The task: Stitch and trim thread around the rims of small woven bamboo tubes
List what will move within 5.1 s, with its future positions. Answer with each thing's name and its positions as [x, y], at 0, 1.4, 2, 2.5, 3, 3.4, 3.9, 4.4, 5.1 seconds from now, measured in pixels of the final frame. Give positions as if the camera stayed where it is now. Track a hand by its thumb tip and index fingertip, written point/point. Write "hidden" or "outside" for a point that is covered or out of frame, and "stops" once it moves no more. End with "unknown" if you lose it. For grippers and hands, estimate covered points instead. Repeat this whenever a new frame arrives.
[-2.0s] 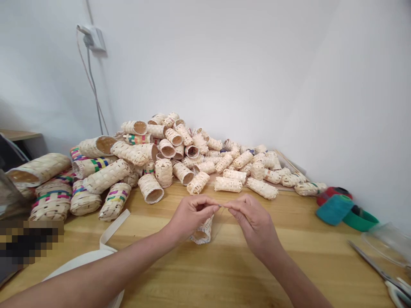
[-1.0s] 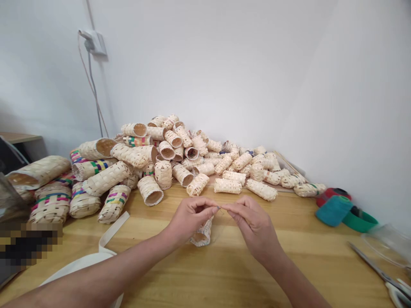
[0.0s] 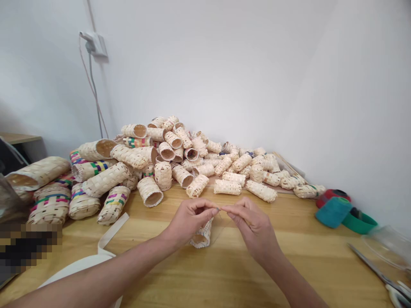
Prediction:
needle with thin thread: [220, 210] [221, 209] [220, 209] [219, 210] [221, 212] [224, 212] [225, 212] [227, 215] [230, 217]
left hand: [222, 211]/[222, 214] [221, 210]/[220, 214] [221, 210]/[219, 216] [222, 211]/[219, 216] [223, 212]/[216, 220] [222, 210]/[220, 216] [222, 211]/[219, 218] [224, 215]/[221, 222] [227, 217]/[222, 224]
right hand: [232, 212]/[220, 208] [232, 211]/[221, 208] [231, 213]/[219, 208] [229, 215]/[219, 209] [228, 213]/[223, 216] [231, 209]/[228, 212] [231, 208]/[231, 213] [234, 208]/[232, 213] [238, 204]/[237, 207]

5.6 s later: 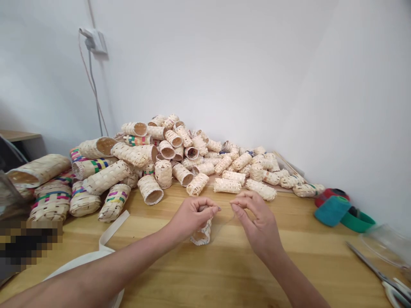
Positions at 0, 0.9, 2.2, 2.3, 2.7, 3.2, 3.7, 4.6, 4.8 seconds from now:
right hand: [236, 205]/[230, 206] [231, 212]/[218, 205] [228, 211]/[219, 208] [227, 210]/[221, 211] [225, 210]/[222, 212] [224, 212]/[222, 217] stops

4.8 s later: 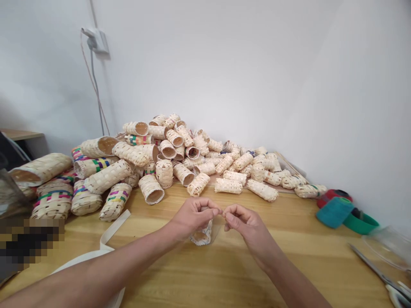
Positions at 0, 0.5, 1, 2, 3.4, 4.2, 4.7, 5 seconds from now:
left hand: [223, 210]/[218, 216] [225, 211]/[222, 213] [223, 210]/[219, 214] [221, 205]/[222, 196] [221, 209]/[216, 213] [221, 208]/[220, 216] stops
right hand: [225, 213]/[224, 219] [227, 210]/[224, 216] [226, 212]/[225, 219] [228, 207]/[227, 215] [228, 210]/[227, 217] [233, 209]/[224, 208] [231, 212]/[219, 206] [231, 212]/[219, 206]

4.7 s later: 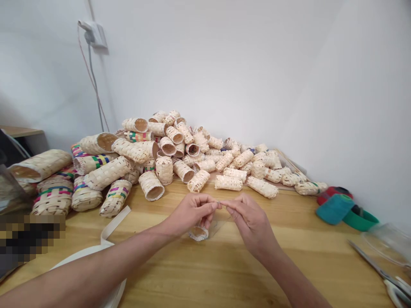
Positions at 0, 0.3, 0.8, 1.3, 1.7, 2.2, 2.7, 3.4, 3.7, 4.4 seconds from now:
small woven bamboo tube: [200, 229] [200, 229] [200, 229] [200, 229] [200, 229] [200, 229] [200, 229] [224, 207] [217, 230] [217, 230]
needle with thin thread: [221, 204] [221, 203] [219, 204] [223, 208] [225, 208] [228, 206] [228, 205] [241, 208] [231, 197] [220, 205]
left hand: [221, 205]/[218, 215] [221, 204]/[219, 214] [221, 204]/[219, 214] [225, 208]/[220, 219] [227, 208]/[220, 218] [226, 208]/[221, 217] [224, 208]/[221, 217] [222, 211]/[223, 218] [214, 194]/[214, 201] [219, 202]/[224, 221]
right hand: [231, 208]/[219, 202] [231, 208]/[218, 202] [230, 209]/[218, 203] [229, 209]/[224, 212] [229, 207]/[224, 209] [233, 201]/[230, 205] [237, 197]/[236, 202] [258, 188]/[261, 195] [250, 188]/[249, 180] [226, 204]/[225, 211]

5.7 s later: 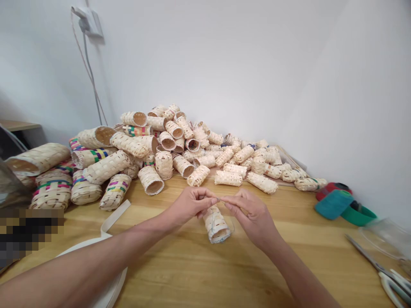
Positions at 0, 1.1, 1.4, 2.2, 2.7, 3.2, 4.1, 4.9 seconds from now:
right hand: [228, 204]/[219, 199] [228, 205]/[218, 200] [227, 206]/[219, 203] [226, 203]/[224, 206] [230, 198]/[229, 202] [231, 198]/[230, 202] [230, 202]/[220, 198] [229, 203]/[219, 198]

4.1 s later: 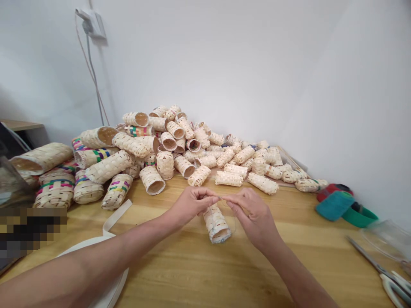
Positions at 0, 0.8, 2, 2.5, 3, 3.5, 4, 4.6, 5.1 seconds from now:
needle with thin thread: [220, 198] [221, 199] [223, 201] [224, 201] [222, 199] [226, 200] [228, 203] stops
left hand: [222, 199]/[220, 202] [222, 200]/[220, 205] [222, 200]/[221, 203] [223, 201]/[220, 205] [219, 196]/[220, 201] [225, 201]/[222, 206] [228, 205]/[223, 211] [223, 200]/[218, 205] [219, 196]/[220, 203]
right hand: [231, 202]/[221, 198] [230, 203]/[220, 198] [226, 204]/[224, 207] [227, 203]/[228, 207] [232, 200]/[229, 205] [230, 197]/[228, 204] [234, 197]/[232, 201] [245, 189]/[244, 191] [244, 189]/[242, 192]

